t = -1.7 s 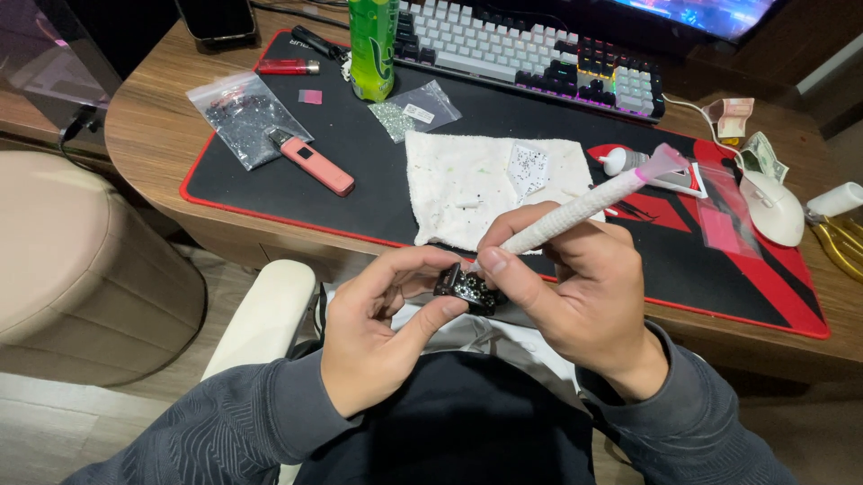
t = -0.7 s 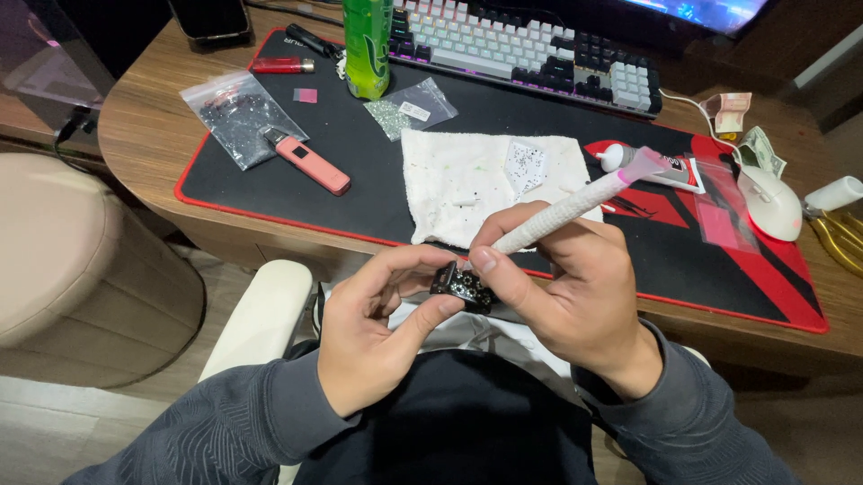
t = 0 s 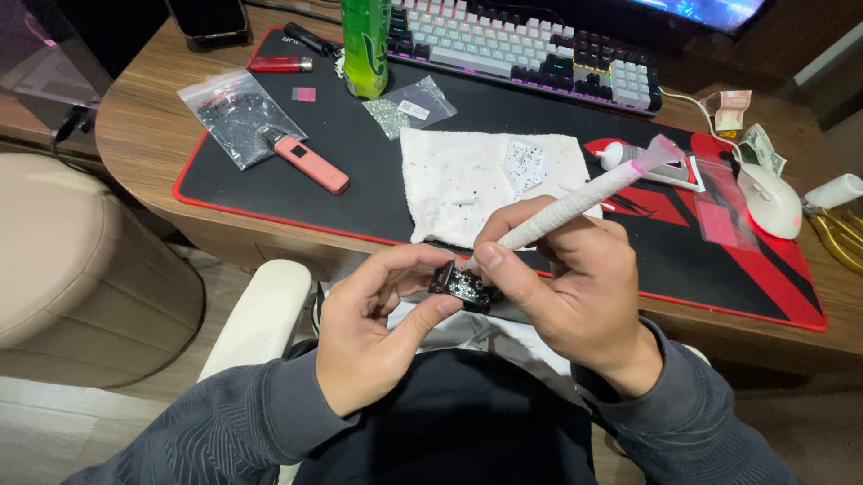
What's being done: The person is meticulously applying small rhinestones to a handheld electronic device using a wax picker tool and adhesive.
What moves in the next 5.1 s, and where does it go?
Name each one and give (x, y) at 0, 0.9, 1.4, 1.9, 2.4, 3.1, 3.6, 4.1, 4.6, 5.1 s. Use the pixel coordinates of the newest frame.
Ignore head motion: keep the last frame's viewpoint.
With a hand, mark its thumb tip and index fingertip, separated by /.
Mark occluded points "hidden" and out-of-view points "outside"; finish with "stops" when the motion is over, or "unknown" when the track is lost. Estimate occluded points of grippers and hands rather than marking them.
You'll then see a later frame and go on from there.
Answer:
white and pink wax picker pen: (572, 203) (602, 130) (586, 137) (576, 131) (568, 114) (560, 118) (560, 119) (583, 113) stops
left hand: (456, 300)/(446, 257) (447, 300)/(449, 276) (457, 302)/(451, 279) (461, 303)/(449, 277) (462, 303)/(449, 276) (461, 302)/(450, 274) (459, 301)/(449, 272) (461, 299)/(448, 264) stops
right hand: (485, 244)/(485, 254) (552, 143)/(547, 153) (538, 153)/(533, 162) (540, 145)/(538, 149) (533, 132)/(531, 137) (529, 137)/(527, 142) (529, 135)/(528, 141) (549, 119)/(546, 144) (551, 119)/(550, 134) (546, 124)/(543, 138)

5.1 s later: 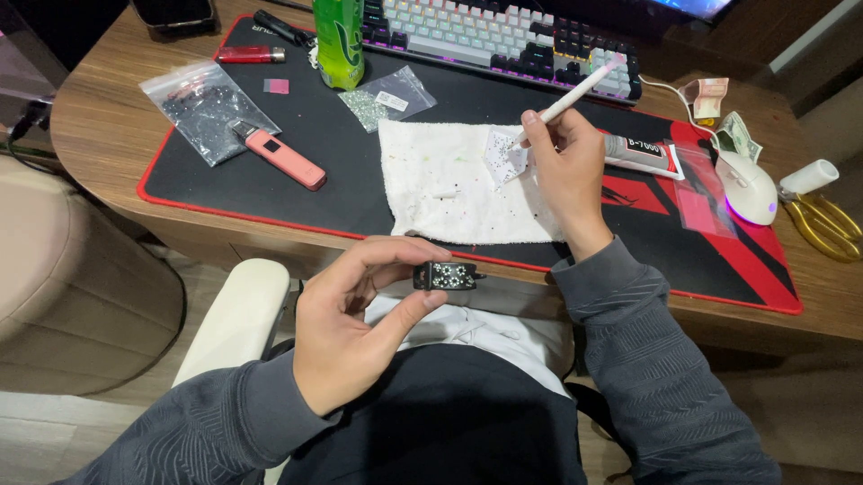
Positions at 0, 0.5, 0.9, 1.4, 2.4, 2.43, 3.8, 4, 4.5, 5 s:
white and pink wax picker pen: (564, 102) (577, 120) (549, 196) (537, 201) (533, 208) (533, 208) (560, 192) (554, 189) (545, 186) (544, 186)
right hand: (528, 113)/(526, 128) (505, 156)/(499, 169) (460, 237)/(462, 236) (450, 243)/(455, 240) (446, 250)/(452, 241) (446, 250)/(452, 241) (469, 239)/(469, 240) (470, 239)/(468, 243) (461, 238)/(460, 247) (460, 241)/(459, 248)

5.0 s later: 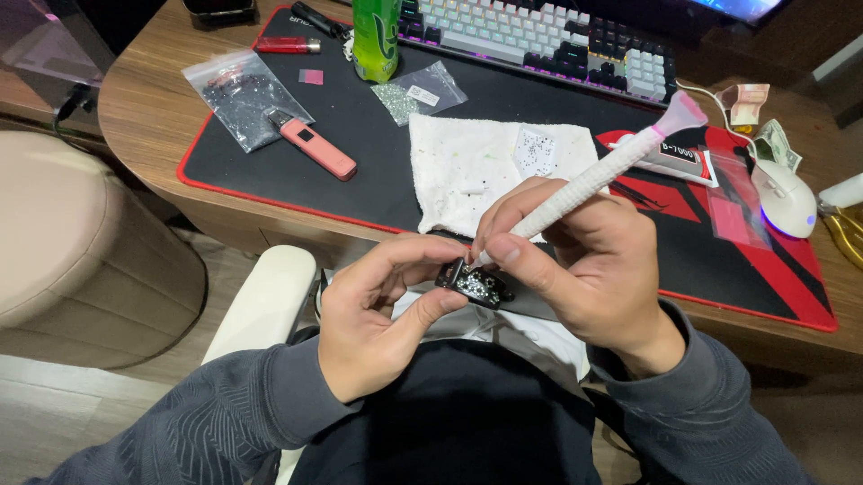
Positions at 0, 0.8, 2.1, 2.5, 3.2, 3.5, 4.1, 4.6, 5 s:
small black device with rhinestones: (473, 283) (473, 283) (471, 263) (469, 257) (469, 251) (465, 239) (466, 238) (476, 232) (480, 233)
white and pink wax picker pen: (583, 186) (580, 189) (614, 169) (555, 235) (545, 236) (538, 235) (539, 236) (546, 230) (551, 225)
left hand: (459, 295)/(453, 252) (460, 292)/(453, 252) (454, 281)/(442, 255) (447, 274)/(439, 249) (449, 264)/(445, 243) (449, 253)/(442, 226) (456, 254)/(444, 224) (457, 257)/(451, 221) (453, 257)/(453, 225)
right hand: (494, 237)/(491, 244) (490, 239)/(490, 246) (554, 150)/(538, 140) (505, 272)/(479, 229) (491, 268)/(478, 229) (477, 264)/(473, 225) (481, 260)/(476, 230) (490, 248)/(484, 220) (496, 252)/(485, 215)

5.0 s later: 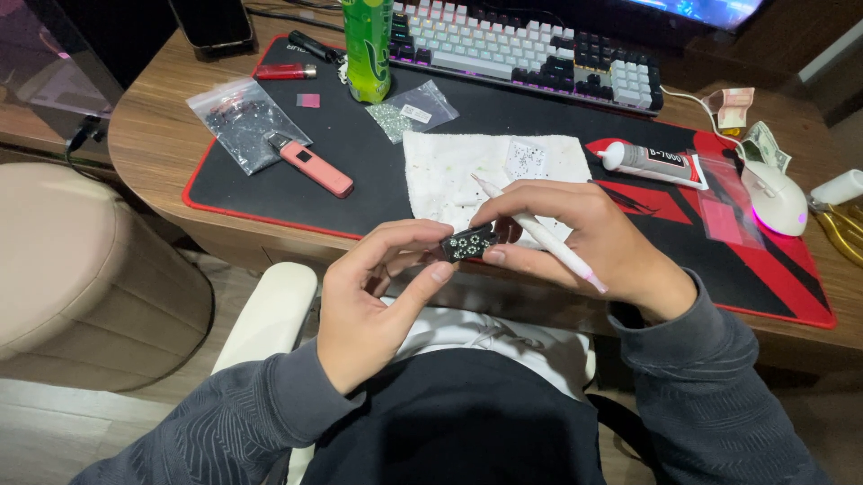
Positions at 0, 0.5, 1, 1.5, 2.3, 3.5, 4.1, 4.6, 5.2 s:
small black device with rhinestones: (471, 242) (469, 244) (466, 246) (459, 250) (452, 247) (432, 272) (445, 283) stops
white and pink wax picker pen: (538, 232) (533, 233) (528, 236) (525, 243) (518, 245) (616, 180) (649, 169) (678, 152) (638, 186)
left hand: (445, 266)/(445, 235) (448, 268)/(445, 238) (459, 279)/(445, 236) (450, 268)/(447, 236) (445, 264)/(442, 230) (452, 293)/(456, 223) (462, 304)/(469, 233) stops
right hand: (486, 260)/(475, 225) (486, 260)/(474, 227) (482, 259)/(472, 234) (473, 271)/(462, 242) (466, 270)/(460, 241) (564, 181)/(581, 165) (624, 177)/(604, 156) (658, 174)/(621, 162) (639, 195)/(628, 182)

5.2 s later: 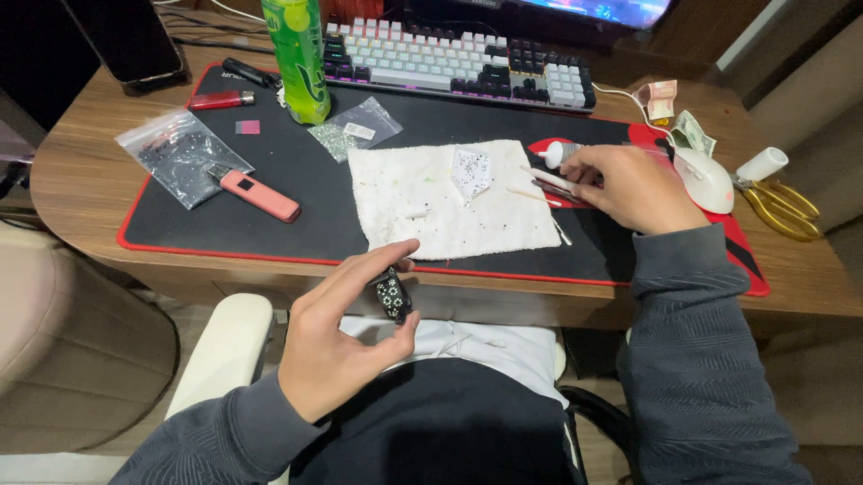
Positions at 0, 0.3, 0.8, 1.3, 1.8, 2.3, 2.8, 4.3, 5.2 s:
white and pink wax picker pen: (561, 185) (537, 187) stops
wooden cotton swab: (534, 195) (534, 195) (534, 195) (538, 194) (550, 168) (561, 163) (554, 161) (547, 158) (429, 294)
left hand: (413, 312)/(410, 248) (412, 311)/(410, 247) (411, 311)/(408, 246) (410, 310)/(408, 245) (410, 310)/(398, 245) (415, 311)/(397, 244) (415, 312)/(398, 247) (413, 310)/(397, 248) (415, 327)/(386, 258)
right hand: (579, 189)/(568, 178) (584, 155)/(579, 149) (553, 208)/(555, 206) (534, 190)/(541, 197) (552, 169)/(554, 175) (556, 166)/(571, 168) (551, 162)/(562, 165) (543, 159)/(553, 159) (422, 303)/(426, 297)

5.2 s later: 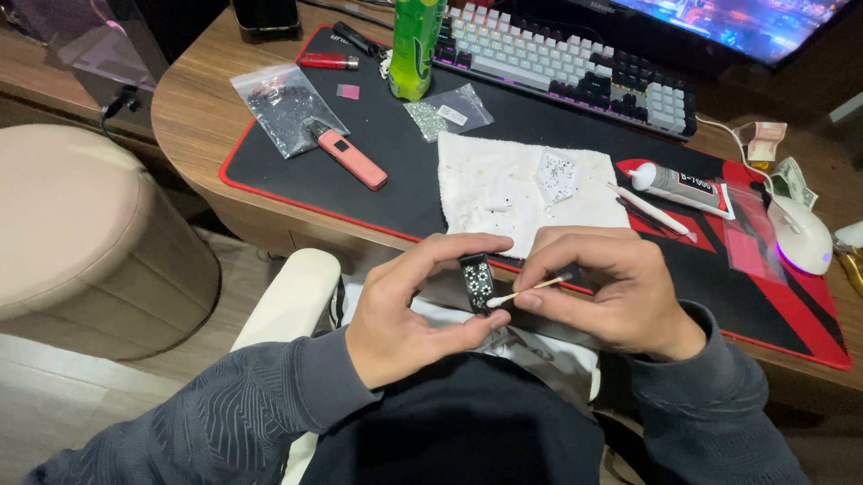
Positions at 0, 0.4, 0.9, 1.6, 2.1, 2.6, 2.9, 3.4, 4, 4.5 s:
wooden cotton swab: (527, 290) (532, 287) (530, 290) (538, 294) (559, 269) (526, 290) stops
right hand: (519, 297)/(522, 292) (520, 295)/(526, 288) (516, 298)/(520, 295) (523, 299)/(524, 301) (539, 272)/(538, 270) (524, 291)/(522, 285) stops

